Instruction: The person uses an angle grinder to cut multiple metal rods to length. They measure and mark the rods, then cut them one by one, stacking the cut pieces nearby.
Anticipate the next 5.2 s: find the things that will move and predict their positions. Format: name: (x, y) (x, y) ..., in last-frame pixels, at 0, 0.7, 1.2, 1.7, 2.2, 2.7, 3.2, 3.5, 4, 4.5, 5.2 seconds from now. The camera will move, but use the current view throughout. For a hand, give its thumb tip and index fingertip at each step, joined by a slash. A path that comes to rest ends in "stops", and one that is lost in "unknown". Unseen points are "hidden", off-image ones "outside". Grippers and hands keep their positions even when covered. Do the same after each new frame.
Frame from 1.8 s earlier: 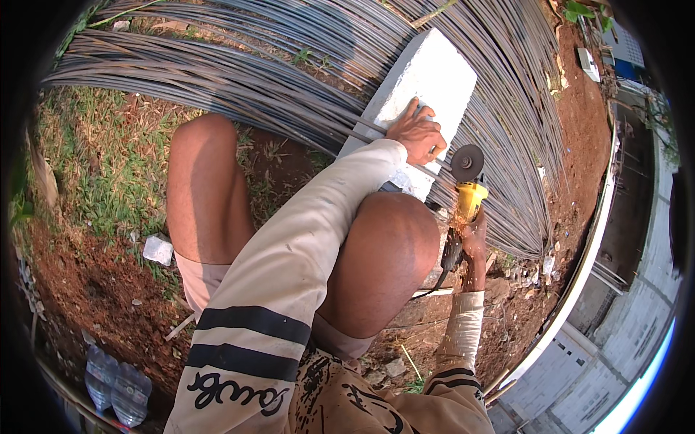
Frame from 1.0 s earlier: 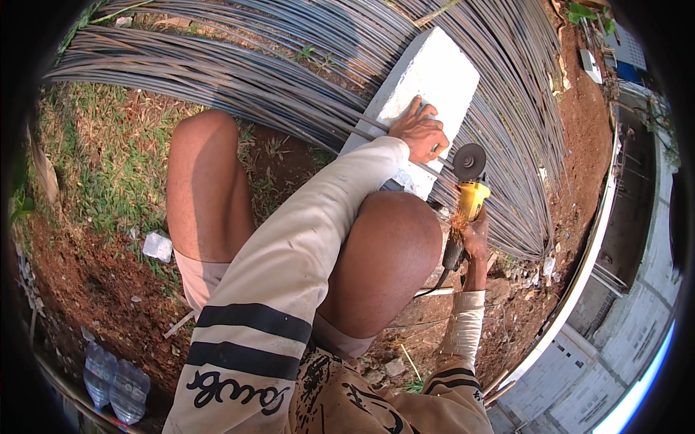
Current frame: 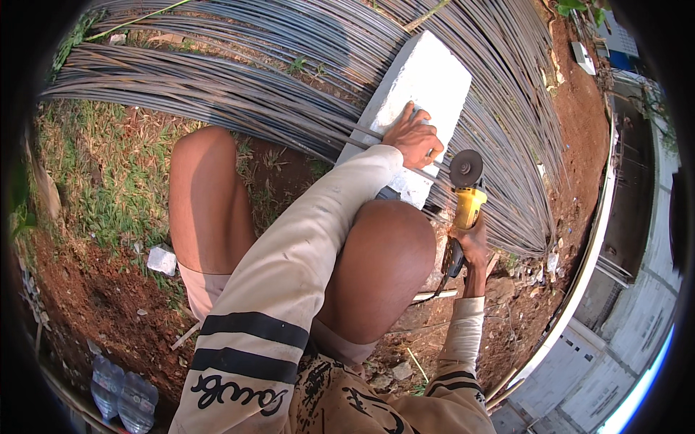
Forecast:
yellow angle grinder: (466, 209) (464, 208) (465, 208) (465, 208) (491, 293) (524, 330) (457, 158) (422, 133) (328, 76) (328, 87) (338, 95)
short cut steel rod: hidden hidden hidden hidden hidden hidden hidden hidden (475, 188) (462, 188) (492, 197)
left hand: (426, 161)/(424, 158) (426, 161)/(426, 158) (426, 162)/(424, 158) (424, 160)/(424, 157) (423, 161)/(421, 155) (452, 181)/(450, 164) (453, 172)/(438, 152) (418, 154)/(420, 128) (335, 92)/(337, 86) (334, 111)/(334, 100) (344, 119)/(343, 112)
right hand: (450, 228)/(463, 208) (449, 226)/(463, 207) (449, 228)/(464, 206) (447, 227)/(461, 206) (469, 300)/(483, 289) (507, 329)/(518, 321) (432, 200)/(490, 156) (419, 204)/(449, 139) (464, 163)/(462, 170) (442, 178)/(443, 175) (470, 182)/(484, 200)

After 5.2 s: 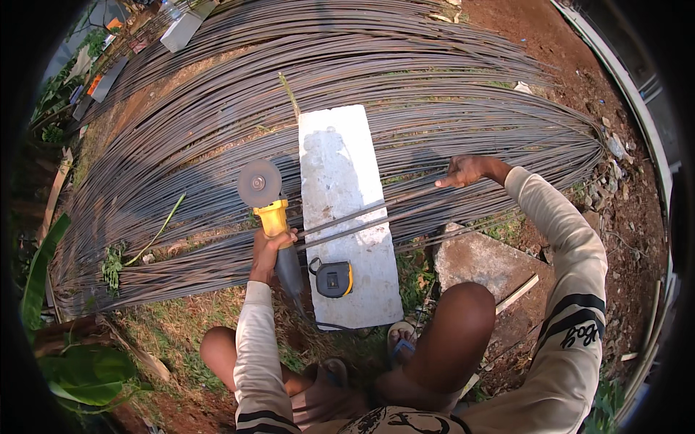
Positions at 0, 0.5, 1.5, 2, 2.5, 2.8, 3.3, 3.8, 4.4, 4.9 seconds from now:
short cut steel rod: (469, 176) (468, 168) (469, 168) (462, 189) (465, 174) (462, 176) (461, 172) (459, 180) stops
right hand: (435, 185)/(468, 184) (433, 180)/(466, 175) (438, 182)/(473, 173) (428, 191)/(458, 191) (434, 184)/(468, 177) (431, 186)/(464, 182) (427, 187)/(460, 178) (425, 190)/(457, 186) stops

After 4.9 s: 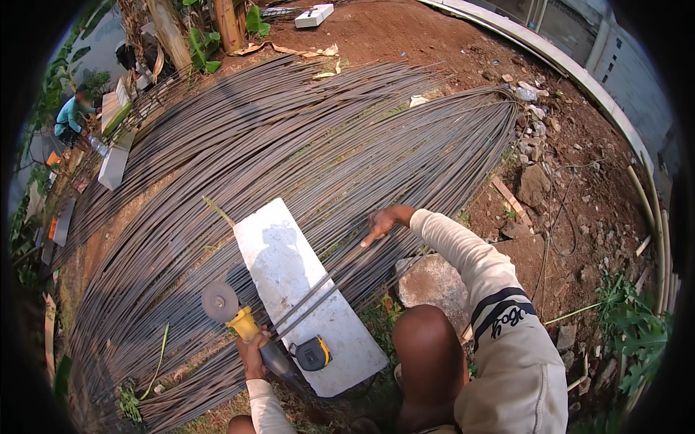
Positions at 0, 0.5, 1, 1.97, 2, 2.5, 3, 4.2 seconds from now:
yellow angle grinder: (248, 328) (248, 329) (219, 342) (404, 283) (414, 282) (512, 287) (509, 289) (499, 292)
short cut steel rod: (387, 221) (416, 161) (462, 266) (460, 274) (460, 274) (447, 273) (430, 263) (402, 220)
left hand: (262, 334)/(258, 326) (263, 333)/(259, 326) (229, 349)/(230, 338) (421, 301)/(412, 290) (433, 295)/(424, 288) (435, 296)/(435, 283) (432, 270)/(426, 263) (406, 220)/(398, 224)
right hand: (361, 247)/(388, 232) (381, 208)/(400, 189) (427, 293)/(444, 282) (407, 339)/(396, 307) (410, 332)/(403, 301) (507, 300)/(488, 303) (503, 304)/(487, 305) (493, 310)/(479, 308)

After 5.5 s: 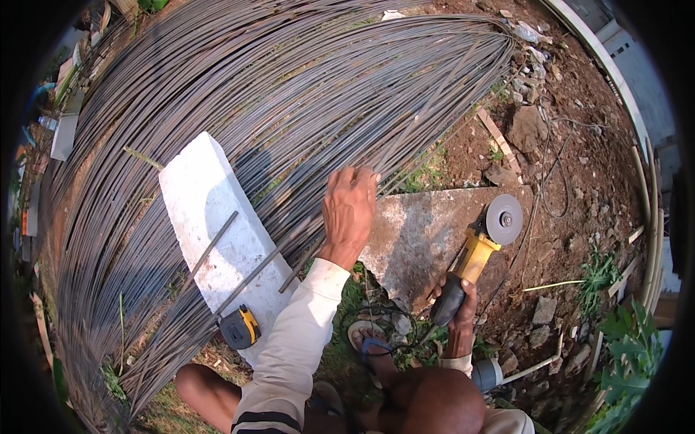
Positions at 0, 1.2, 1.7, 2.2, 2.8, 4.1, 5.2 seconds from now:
yellow angle grinder: (475, 258) (493, 265) (482, 259) (494, 276) (498, 262) (474, 253) (462, 255)
short cut steel rod: (375, 182) (409, 231) (415, 247) stops
left hand: (377, 177)/(369, 171) (411, 235)/(411, 224) (427, 298)/(428, 281) (439, 321)/(443, 306) (348, 345)/(349, 333) (210, 355)/(210, 350) (193, 350)/(196, 351)
right hand: (467, 280)/(446, 278) (481, 285)/(475, 264) (484, 268)/(469, 257) (497, 288)/(481, 274) (488, 265)/(493, 262) (461, 259)/(470, 256) (448, 255)/(459, 254)

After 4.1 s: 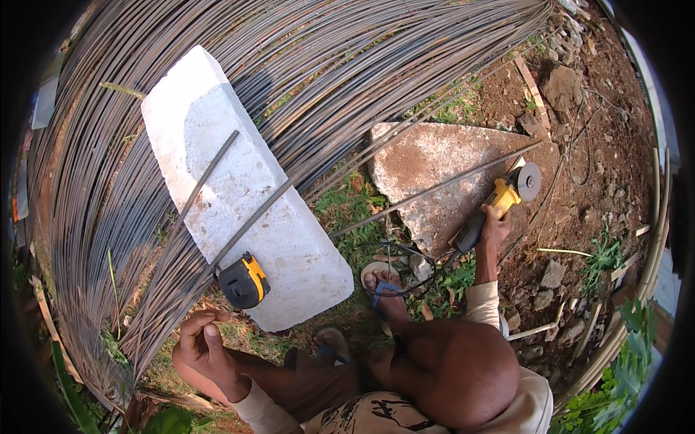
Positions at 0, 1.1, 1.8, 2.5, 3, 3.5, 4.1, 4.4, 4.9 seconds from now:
short cut steel rod: (440, 187) (440, 187) (440, 187) (439, 189) (446, 181) (440, 176) (432, 120) (402, 113) (399, 106)
left hand: (209, 323)/(209, 315) (189, 317)/(192, 315) (195, 314)/(192, 306) (205, 302)/(198, 298) (414, 212)/(408, 190) (403, 194)/(399, 192) (414, 156)/(403, 139) (368, 141)/(365, 137) (354, 145)/(349, 134)
right hand: (486, 205)/(494, 203) (473, 198)/(483, 199) (480, 208)/(492, 206) (349, 249)/(349, 240) (365, 252)/(366, 241) (402, 248)/(405, 246) (495, 88)/(494, 89) (453, 74)/(455, 79) (439, 72)/(443, 76)

